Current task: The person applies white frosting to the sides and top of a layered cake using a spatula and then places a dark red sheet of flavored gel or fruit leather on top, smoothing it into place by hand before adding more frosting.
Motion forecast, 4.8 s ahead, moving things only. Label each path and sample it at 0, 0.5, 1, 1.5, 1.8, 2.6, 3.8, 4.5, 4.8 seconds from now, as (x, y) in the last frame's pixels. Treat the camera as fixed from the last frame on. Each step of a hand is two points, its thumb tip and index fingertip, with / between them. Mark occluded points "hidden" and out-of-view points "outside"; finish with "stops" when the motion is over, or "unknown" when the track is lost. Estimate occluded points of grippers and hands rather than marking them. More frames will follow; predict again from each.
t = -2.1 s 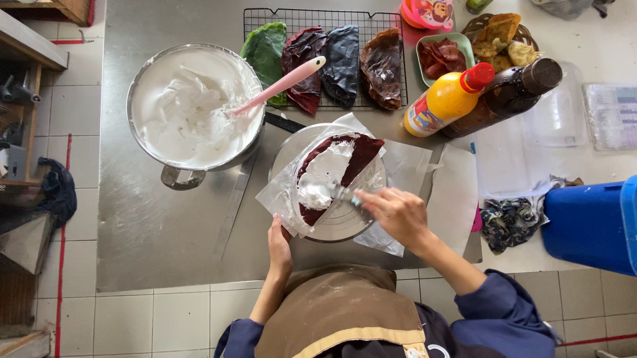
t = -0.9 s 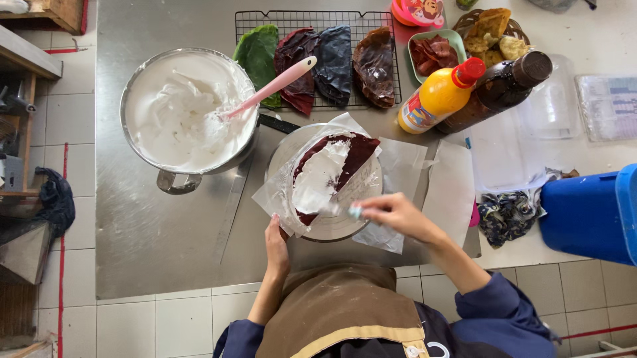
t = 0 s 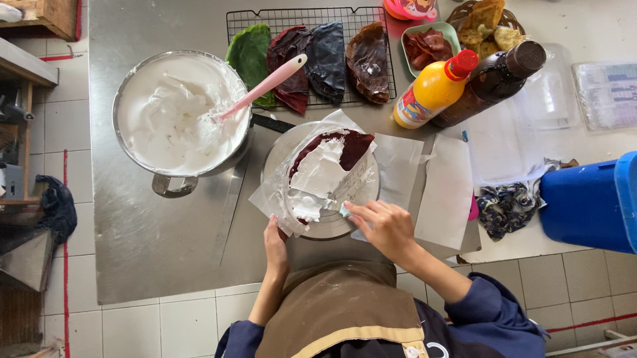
offset spatula with light blue handle: (338, 207) (331, 217) (338, 197) (338, 180) (341, 168) (359, 161) (373, 151) (368, 163) (353, 181)
left hand: (272, 218)/(288, 213) (270, 217)/(288, 214) (272, 219)/(287, 212) (273, 218)/(292, 213) (276, 221)/(296, 216) (287, 231)/(310, 233) (283, 229)/(304, 229) stops
right hand: (350, 218)/(346, 206) (355, 227)/(342, 216) (353, 209)/(347, 200) (350, 190)/(348, 178) (351, 183)/(351, 174) (365, 172)/(367, 164) (384, 165)/(387, 157) (378, 174)/(383, 171) (368, 189)/(370, 180)

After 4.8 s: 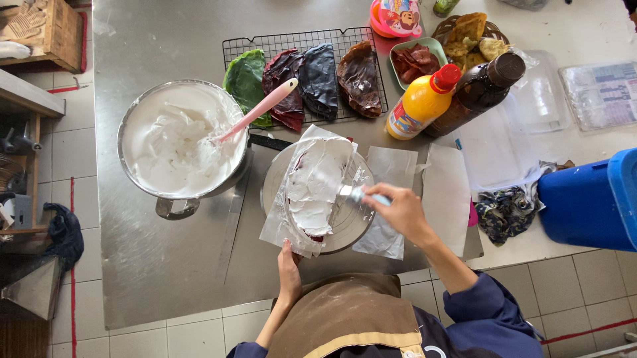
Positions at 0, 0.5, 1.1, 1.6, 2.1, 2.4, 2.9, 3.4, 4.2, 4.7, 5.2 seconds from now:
offset spatula with light blue handle: (350, 193) (356, 188) (352, 203) (348, 204) (332, 219) (341, 186) (332, 203) (342, 196) (355, 174) (336, 210) (345, 201)
left hand: (284, 242)/(302, 244) (285, 242)/(303, 246) (282, 240)/(302, 235) (278, 238)/(295, 229) (277, 238)/(293, 228) (277, 238)/(293, 227) (277, 239)/(288, 229) (279, 239)/(282, 231) (278, 238)/(287, 228) (273, 235)/(288, 224) (268, 233)/(284, 221)
right hand: (365, 201)/(367, 191) (370, 197)/(372, 189) (366, 213)/(365, 204) (364, 214)/(364, 207) (344, 224)/(347, 216) (351, 194)/(354, 190) (347, 209)/(346, 198) (353, 205)/(356, 197) (364, 185)/(369, 180) (349, 216)/(353, 209) (358, 214)/(358, 203)

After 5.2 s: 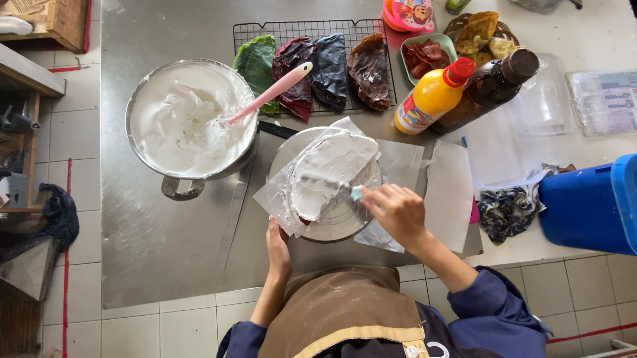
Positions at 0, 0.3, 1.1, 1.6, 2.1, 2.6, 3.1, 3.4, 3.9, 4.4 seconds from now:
offset spatula with light blue handle: (349, 189) (339, 213) (343, 211) (335, 211) (353, 170) (338, 175) (338, 153) (326, 188) (335, 155) (335, 162)
left hand: (270, 219)/(287, 209) (273, 219)/(290, 211) (279, 224)/(295, 215) (276, 221)/(292, 213) (277, 223)/(295, 219) (284, 229)/(309, 238) (290, 231)/(315, 243) (292, 232)/(315, 248) stops
right hand: (362, 202)/(362, 192) (355, 219)/(355, 208) (361, 217)/(363, 209) (351, 215)/(355, 207) (367, 184)/(368, 172) (351, 183)/(354, 174) (346, 161)/(354, 155) (338, 193)/(343, 186) (348, 164)/(354, 156) (346, 167)/(354, 157)

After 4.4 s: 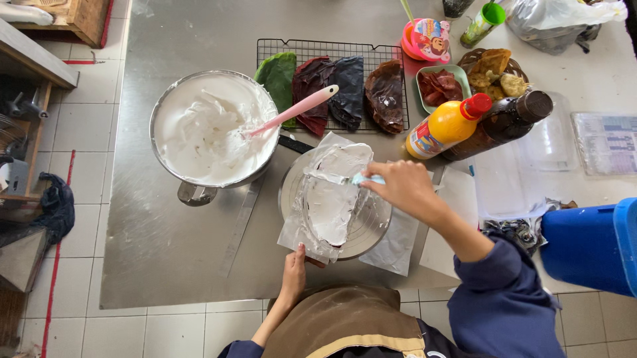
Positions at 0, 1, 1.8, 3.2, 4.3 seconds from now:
half-round frosted layer cake on plastic sheet: (333, 193) (332, 211) (334, 196) (330, 203) (336, 184)
left hand: (300, 245)/(321, 262) (300, 241)/(319, 260) (303, 245)/(322, 262) (295, 244)/(319, 253) (280, 241)/(306, 251)
right hand: (362, 185)/(369, 176) (320, 190)/(323, 191) (325, 138)/(324, 135) (312, 164)/(313, 162) (327, 236)/(323, 231)

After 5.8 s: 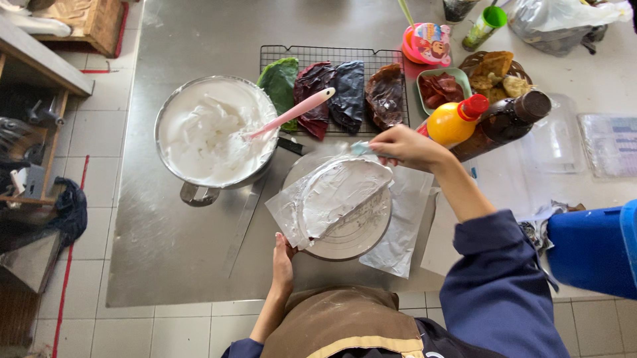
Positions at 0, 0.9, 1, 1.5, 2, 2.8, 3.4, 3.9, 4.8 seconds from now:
offset spatula with light blue handle: (350, 149) (402, 148) (401, 139) (404, 149) stops
dark red half-round sheet: (314, 96) (314, 96) (314, 96) (314, 96) (318, 91) (338, 96) (360, 187) (363, 199) (375, 210)
left hand: (277, 235)/(298, 227) (273, 230)/(292, 222) (272, 229)/(293, 222) (266, 229)/(290, 228) (251, 227)/(273, 225) (262, 227)/(269, 219) (335, 191)/(333, 169) (326, 181)/(330, 186) (340, 181)/(338, 180)
right hand: (373, 148)/(369, 154) (398, 159)/(411, 168) (391, 144)/(401, 149) (320, 100)/(318, 78) (314, 100)/(313, 87) (333, 95)/(335, 93) (351, 168)/(351, 160) (365, 171)/(362, 179) (384, 185)/(371, 185)

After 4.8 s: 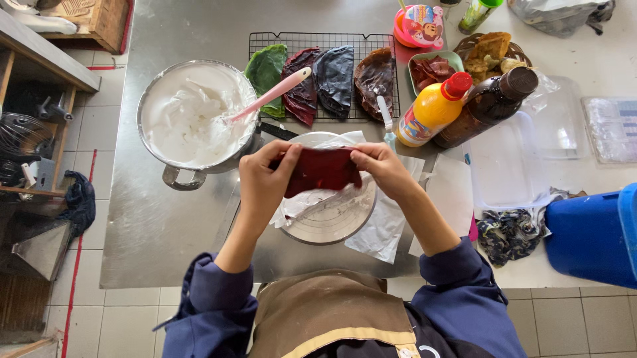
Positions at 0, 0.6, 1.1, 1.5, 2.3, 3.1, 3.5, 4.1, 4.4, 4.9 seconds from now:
half-round frosted layer cake on plastic sheet: (317, 194) (317, 194) (317, 194) (317, 194) (317, 194) (317, 194) (317, 194) (326, 175) stops
left hand: (298, 147)/(298, 147) (292, 153)/(290, 159) (300, 165)/(299, 168) (298, 169)/(294, 172) (296, 166)/(291, 172) (296, 167)/(290, 173) (295, 165)/(288, 171) (293, 165)/(275, 155) (284, 162)/(271, 154) (341, 201)/(332, 170)
right hand: (355, 156)/(343, 158) (351, 144)/(356, 144) (360, 151)/(361, 151) (347, 158)/(354, 156) (338, 152)/(354, 148) (336, 151)/(356, 145) (335, 148)/(361, 132) (343, 150)/(367, 115) (352, 146)/(365, 120) (369, 191)/(367, 175)

